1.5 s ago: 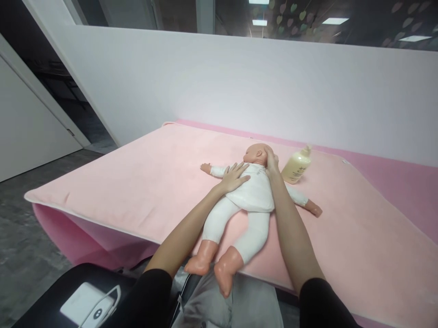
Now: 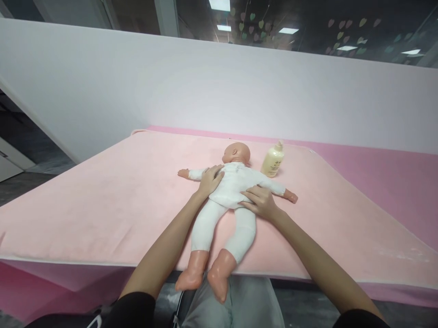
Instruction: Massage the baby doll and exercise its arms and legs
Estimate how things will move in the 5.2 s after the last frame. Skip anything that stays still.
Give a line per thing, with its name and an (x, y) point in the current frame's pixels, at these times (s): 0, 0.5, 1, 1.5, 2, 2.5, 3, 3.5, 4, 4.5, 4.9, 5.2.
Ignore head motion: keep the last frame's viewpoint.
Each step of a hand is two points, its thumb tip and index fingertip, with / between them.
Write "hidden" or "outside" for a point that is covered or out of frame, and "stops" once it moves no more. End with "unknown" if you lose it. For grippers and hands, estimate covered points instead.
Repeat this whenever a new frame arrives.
left hand: (223, 172)/(225, 167) (234, 191)/(236, 181) (233, 192)/(235, 189) (231, 188)/(235, 188) (223, 170)/(229, 166) (235, 182)/(235, 178) (234, 181)/(235, 180) (243, 182)/(238, 185) (234, 173)/(237, 167) (232, 172)/(234, 169) (231, 171)/(233, 169) (229, 177)/(231, 171)
right hand: (240, 202)/(239, 196) (242, 197)/(243, 199) (248, 182)/(247, 186) (242, 188)/(242, 180) (241, 185)/(242, 186) (240, 185)/(243, 185) (247, 176)/(245, 169) (243, 179)/(238, 178) (243, 178)/(238, 179) (245, 172)/(245, 166) (243, 172)/(241, 172) (246, 177)/(241, 172)

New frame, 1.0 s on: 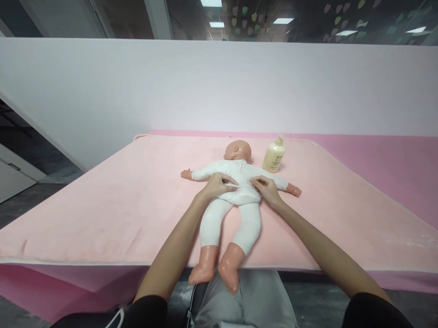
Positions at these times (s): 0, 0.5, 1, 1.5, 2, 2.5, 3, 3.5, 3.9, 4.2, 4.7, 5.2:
left hand: (236, 190)/(237, 186) (234, 186)/(238, 186) (225, 169)/(231, 164) (237, 180)/(237, 176) (236, 179)/(237, 178) (245, 179)/(240, 182) (236, 171)/(239, 165) (234, 170)/(236, 167) (233, 169)/(235, 167) (231, 175)/(233, 169) (233, 250)/(224, 221) (219, 290)/(220, 266)
right hand: (250, 179)/(250, 183) (244, 185)/(244, 177) (243, 182)/(245, 183) (243, 182)/(245, 182) (249, 173)/(246, 167) (245, 177)/(240, 175) (245, 175)/(240, 176) (247, 169)/(247, 164) (244, 169)/(243, 170) (248, 174)/(243, 170) (238, 262)/(236, 243) outside/(242, 310)

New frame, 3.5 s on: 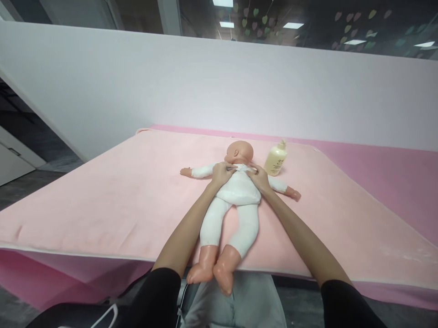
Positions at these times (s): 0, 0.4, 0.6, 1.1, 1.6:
left hand: (234, 170)/(237, 168) (234, 170)/(236, 167) (231, 175)/(234, 170) (229, 250)/(222, 221) (213, 290)/(215, 266)
right hand: (247, 171)/(248, 165) (245, 170)/(244, 171) (248, 176)/(244, 171) (234, 263)/(232, 244) outside/(235, 312)

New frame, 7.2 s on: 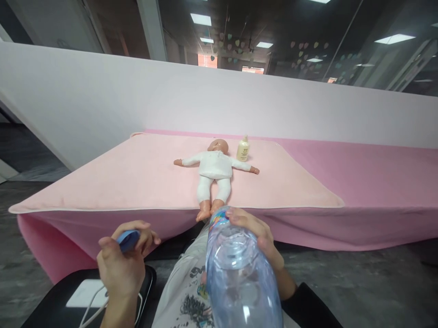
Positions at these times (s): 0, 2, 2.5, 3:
clear plastic water bottle: (236, 269) (254, 234) (248, 242) (221, 234)
blue bottle cap: (128, 241) (152, 225) (158, 225) (171, 226)
left hand: (103, 233)/(145, 229) (162, 227)/(156, 216) (161, 225)/(159, 211) (174, 228)/(175, 216)
right hand: (221, 248)/(230, 226) (223, 197)/(224, 185) (224, 218)/(252, 224) (196, 266)/(218, 205)

